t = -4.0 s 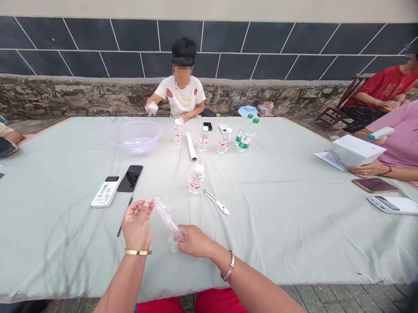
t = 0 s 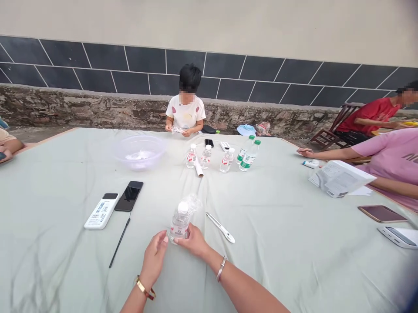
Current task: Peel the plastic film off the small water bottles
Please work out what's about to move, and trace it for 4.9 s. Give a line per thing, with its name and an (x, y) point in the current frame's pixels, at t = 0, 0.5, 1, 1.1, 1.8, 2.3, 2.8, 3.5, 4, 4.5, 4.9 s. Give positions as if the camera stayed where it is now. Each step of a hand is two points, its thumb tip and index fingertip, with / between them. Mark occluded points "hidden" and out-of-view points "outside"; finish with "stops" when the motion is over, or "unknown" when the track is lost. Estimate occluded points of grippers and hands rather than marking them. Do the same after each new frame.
small red-label water bottle: (180, 223) (181, 263) (182, 273) (182, 273) (169, 263) (190, 274) (190, 289) (194, 286) (195, 258) (196, 256) (201, 255)
white utility knife: (221, 228) (221, 228) (210, 220) (203, 217) (213, 238) (230, 232) stops
clear plastic film: (182, 219) (177, 242) (176, 248) (175, 248) (167, 242) (180, 245) (180, 249) (182, 252) (190, 244) (194, 245) (197, 247)
left hand: (167, 236)/(167, 231) (174, 240)/(174, 236) (172, 237)/(175, 242) (171, 237)/(175, 240) (160, 234)/(166, 235) (171, 237)/(180, 237) (170, 241)/(179, 237) (175, 242)/(179, 241) (183, 235)/(177, 231) (184, 237)/(178, 230) (194, 240)/(186, 225)
right hand: (174, 240)/(176, 227) (190, 237)/(191, 243) (213, 223)/(212, 223) (206, 218)/(205, 218) (218, 240)/(213, 239) (190, 248)/(186, 238) (190, 256)/(192, 264) (191, 246)/(191, 252) (202, 240)/(201, 248) (203, 244)/(204, 255) (203, 247)/(203, 256)

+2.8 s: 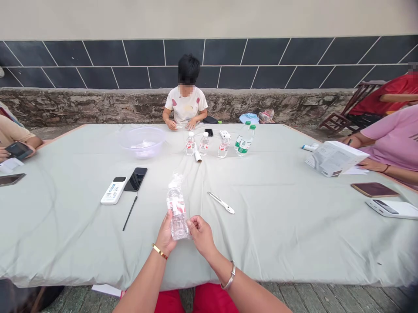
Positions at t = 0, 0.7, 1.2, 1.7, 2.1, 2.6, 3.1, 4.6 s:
small red-label water bottle: (177, 213) (179, 215) (184, 211) (185, 212) (187, 208) (176, 213) (165, 214) (172, 216)
clear plastic film: (177, 210) (179, 212) (187, 210) (190, 211) (192, 212) (189, 212) stops
left hand: (171, 208)/(179, 208) (174, 208)/(179, 210) (183, 206)/(178, 205) (184, 209)/(179, 205) (192, 210)/(186, 200) (173, 208)/(171, 200) (164, 208)/(158, 203) (165, 209)/(166, 215)
right hand: (187, 219)/(189, 226) (188, 213)/(189, 219) (199, 210)/(198, 217) (199, 213)/(201, 222) (200, 215)/(200, 223) (208, 212)/(208, 221) (211, 216)/(211, 221) (170, 216)/(171, 212)

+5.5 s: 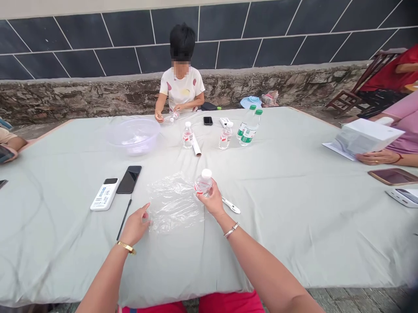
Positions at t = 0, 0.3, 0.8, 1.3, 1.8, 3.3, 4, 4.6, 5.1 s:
small red-label water bottle: (203, 184) (204, 178) (204, 177) (201, 178) (201, 178) (204, 178) (207, 136) (202, 131) (202, 131)
clear plastic film: (175, 205) (175, 205) (167, 209) (173, 227) (165, 218) (180, 214) (173, 213) (155, 177) (138, 133)
left hand: (149, 219)/(150, 205) (147, 211)/(144, 201) (138, 221)/(137, 225) (158, 238)/(166, 223) (156, 201)/(151, 198) (181, 204)/(180, 204) (173, 202)/(172, 205) (158, 166)/(155, 168) (136, 130)/(135, 132)
right hand: (198, 194)/(206, 177) (198, 188)/(206, 173) (198, 186)/(206, 171) (195, 198)/(203, 178) (179, 234)/(176, 234) (200, 188)/(205, 181) (203, 145)/(209, 143) (201, 167)/(201, 162) (195, 177)/(189, 171)

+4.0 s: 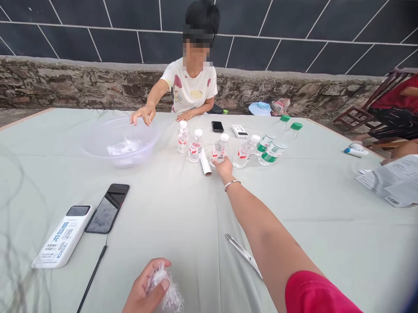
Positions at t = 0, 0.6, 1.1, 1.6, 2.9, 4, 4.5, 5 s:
small red-label water bottle: (219, 150) (213, 143) stops
small red-label water bottle: (182, 137) (182, 137) (182, 137) (181, 137) (193, 274) (194, 284) (195, 292) (190, 289)
white utility knife: (246, 256) (246, 256) (246, 256) (246, 256) hidden outside (243, 244) (239, 253)
clear plastic film: (166, 288) (142, 214) (124, 139) (126, 145) hidden hidden hidden hidden
clear plastic film: (182, 137) (182, 137) (182, 137) (181, 137) (194, 278) (197, 288) (198, 292) (192, 292)
left hand: (167, 271)/(166, 262) (148, 198)/(145, 196) (121, 136)/(121, 137) (160, 248)/(162, 245) unknown
right hand: (213, 160)/(220, 157) (209, 192)/(208, 183) (201, 206)/(193, 196) (174, 153)/(177, 133) (198, 226)/(196, 219) outside (252, 257)/(244, 245) (206, 267)/(204, 272)

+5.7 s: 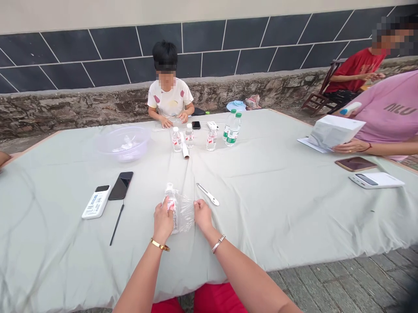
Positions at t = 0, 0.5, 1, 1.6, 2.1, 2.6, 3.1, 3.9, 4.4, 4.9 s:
small red-label water bottle: (171, 207) (154, 212) (158, 212) (163, 212) (192, 181) (190, 176) (188, 176) (188, 176) (190, 176) (171, 151)
clear plastic film: (180, 213) (173, 214) (177, 212) (181, 211) (159, 212) (166, 218) (154, 229) (161, 205) (163, 206) (165, 201)
left hand: (169, 208)/(167, 198) (156, 211)/(148, 201) unknown
right hand: (196, 201)/(193, 207) (198, 205)/(195, 208) (205, 196)/(202, 196) (161, 212)/(169, 198) (187, 190)/(193, 178) (188, 185)/(196, 173) (154, 232)/(159, 227) (163, 210)/(159, 204) (190, 188)/(196, 179) (169, 160)/(173, 155)

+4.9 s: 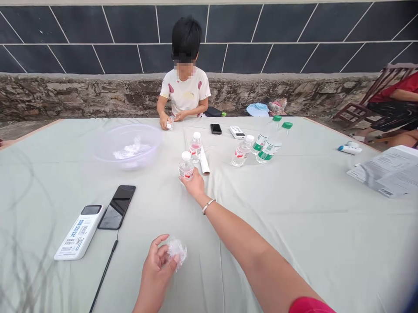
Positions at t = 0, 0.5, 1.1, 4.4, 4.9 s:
small red-label water bottle: (170, 122) (170, 122) (170, 122) (206, 311) outside
small red-label water bottle: (187, 168) (180, 147) stops
clear plastic film: (175, 252) (172, 238) (131, 146) hidden hidden
clear plastic film: hidden (180, 109) (180, 109) (209, 250) (190, 287)
left hand: (178, 250)/(169, 239) (175, 238)/(172, 230) (128, 142)/(130, 145) (148, 258)/(150, 259) (183, 266)/(178, 253)
right hand: (181, 177)/(188, 170) (176, 159)/(185, 153) (179, 190)/(175, 181) (199, 259)/(200, 239) (194, 290)/(199, 308)

